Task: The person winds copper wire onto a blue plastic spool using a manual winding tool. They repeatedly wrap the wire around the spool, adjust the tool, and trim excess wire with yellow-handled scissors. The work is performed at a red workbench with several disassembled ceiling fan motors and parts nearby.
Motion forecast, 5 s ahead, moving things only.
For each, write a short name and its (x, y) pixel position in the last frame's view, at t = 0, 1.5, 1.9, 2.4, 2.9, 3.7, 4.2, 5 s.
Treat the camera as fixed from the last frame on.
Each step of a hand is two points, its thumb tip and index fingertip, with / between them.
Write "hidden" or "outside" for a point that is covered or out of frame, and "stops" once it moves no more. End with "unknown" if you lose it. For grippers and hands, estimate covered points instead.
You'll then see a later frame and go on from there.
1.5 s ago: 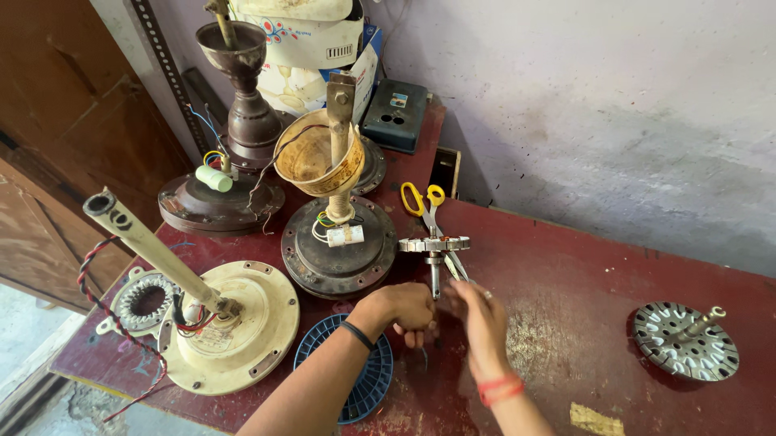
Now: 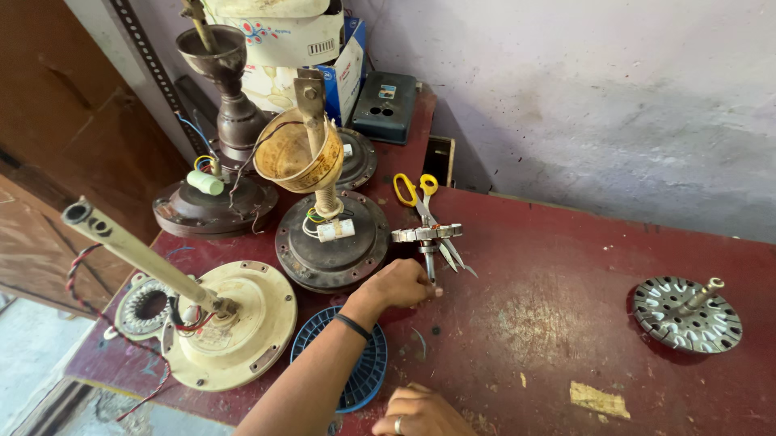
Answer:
blue plastic spool: (338, 358) (338, 358) (348, 349) (355, 359) (339, 372) (344, 372) (347, 358) (350, 372)
thin copper wire: (432, 286) (424, 326) hidden hidden hidden hidden hidden (412, 284)
left hand: (439, 291)/(425, 296) (425, 409)/(410, 412) (362, 402)/(378, 307) (397, 384)/(358, 300) (360, 435)/(381, 332) (383, 395)/(354, 322) (388, 413)/(402, 319) (419, 250)/(413, 257)
right hand: outside/(381, 433) (430, 377)/(431, 378) (435, 349)/(445, 353) (433, 349)/(443, 352) (415, 346)/(421, 345) (411, 338)/(420, 338) (408, 351)/(410, 344) (408, 363)/(408, 349)

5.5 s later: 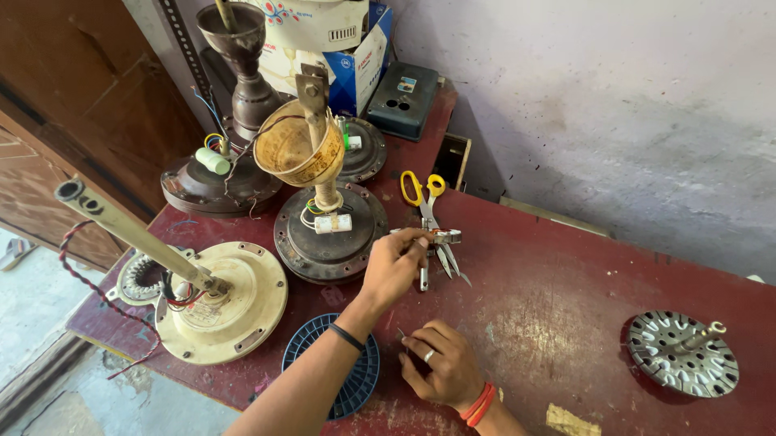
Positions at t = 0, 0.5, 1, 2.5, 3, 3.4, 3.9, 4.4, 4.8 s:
thin copper wire: (418, 248) (436, 308) (420, 263) (431, 319) (422, 326) (423, 335) (420, 316) (427, 315) (421, 305)
left hand: (423, 243)/(434, 242) (419, 300)/(425, 308) (415, 317)/(412, 326) (419, 285)/(427, 288) (415, 270)/(422, 279) (416, 322)/(412, 328) (415, 268)/(420, 271) (431, 271)/(430, 281) (414, 244)/(423, 253)
right hand: (405, 355)/(407, 342) (459, 305)/(450, 305) (424, 251)/(416, 253) (436, 359)/(431, 366) (423, 374)/(423, 386) (425, 371)/(424, 385) stops

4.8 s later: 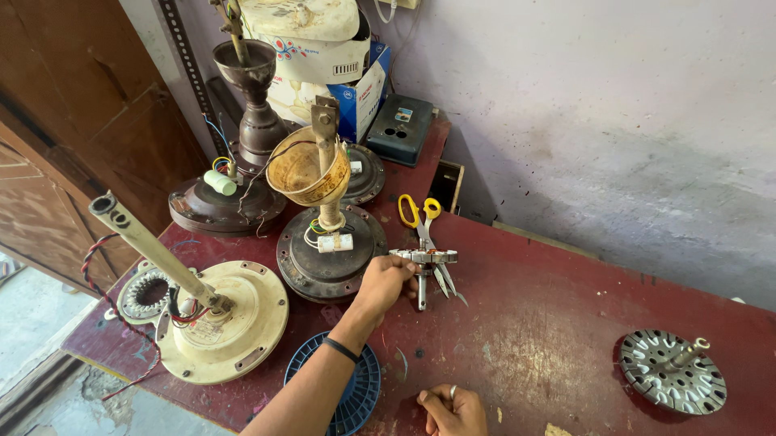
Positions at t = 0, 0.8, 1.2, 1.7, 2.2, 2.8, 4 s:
blue plastic spool: (332, 383) (332, 383) (332, 383) (332, 383) (332, 383) (334, 394) (333, 364)
thin copper wire: (417, 327) (431, 339) (416, 289) (429, 352) (416, 309) hidden (399, 296)
left hand: (411, 265)/(420, 274) (422, 324)/(425, 330) (417, 341)/(414, 348) (408, 341)/(411, 339) (409, 318)/(415, 317) (380, 424)/(369, 349) (363, 427)/(374, 328)
right hand: (424, 393)/(422, 407) (446, 360)/(438, 366) (420, 274)/(415, 277) (461, 393)/(456, 392) outside/(357, 429) (386, 391)/(390, 392) (379, 385)/(385, 381)

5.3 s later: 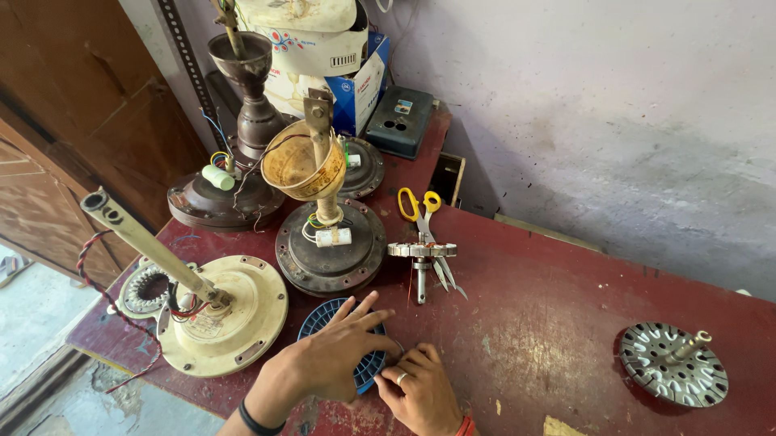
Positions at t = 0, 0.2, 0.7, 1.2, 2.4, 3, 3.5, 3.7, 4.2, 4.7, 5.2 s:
blue plastic spool: (343, 345) (341, 349) (341, 365) stops
small fan stator on a steel shaft: (422, 252) (422, 252) (422, 252) (422, 252) (422, 252) (422, 252) (432, 275) (433, 274) (434, 276) (427, 246) (426, 246)
thin copper wire: (409, 293) (409, 296) (407, 300) (411, 267) (427, 301) (411, 268) (430, 335) (426, 344) hidden hidden hidden
left hand: (355, 401)/(401, 335) (366, 395)/(384, 320) (386, 364)/(390, 334) (411, 266)/(415, 273) (429, 295)/(440, 295) (404, 320)/(398, 326) (420, 284)/(423, 294) (419, 280)/(423, 292) (409, 281)/(415, 261) (398, 276)/(409, 233) (412, 255)/(417, 239)
right hand: (378, 380)/(386, 376) (379, 380)/(385, 374) (380, 385)/(382, 377) (382, 389)/(382, 366) (410, 363)/(411, 368) (419, 258)/(412, 260) (442, 355)/(432, 358) (430, 376)/(422, 379) (426, 320)/(439, 307) (423, 284)/(431, 282) (445, 270)/(459, 255)

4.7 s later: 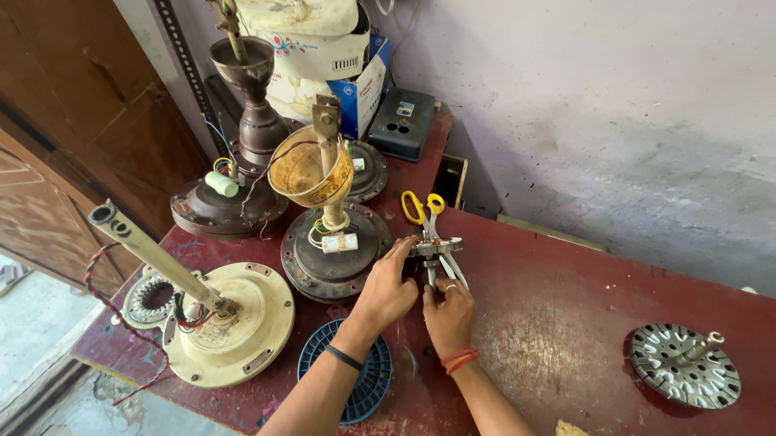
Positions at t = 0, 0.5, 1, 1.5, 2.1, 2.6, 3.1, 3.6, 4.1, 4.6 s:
thin copper wire: hidden hidden hidden (426, 267) (448, 272) (445, 272) (437, 299) (434, 295) (430, 299) (440, 375)
left hand: (404, 280)/(414, 236) (417, 259)/(422, 242) (410, 266)/(400, 261) (413, 255)/(421, 264) (448, 279)/(455, 291) (442, 316)/(444, 311) (429, 276)/(435, 283) (420, 294)/(427, 302) (423, 337)/(424, 328) (432, 341)/(433, 345)
right hand: (428, 287)/(436, 285) (450, 273)/(463, 258) (459, 280)/(460, 267) (442, 276)/(440, 268) (464, 258)/(453, 262) (452, 263)/(444, 260) (444, 309)/(434, 317) (444, 286)/(436, 283) (437, 295)/(431, 296) (471, 372)/(471, 366)

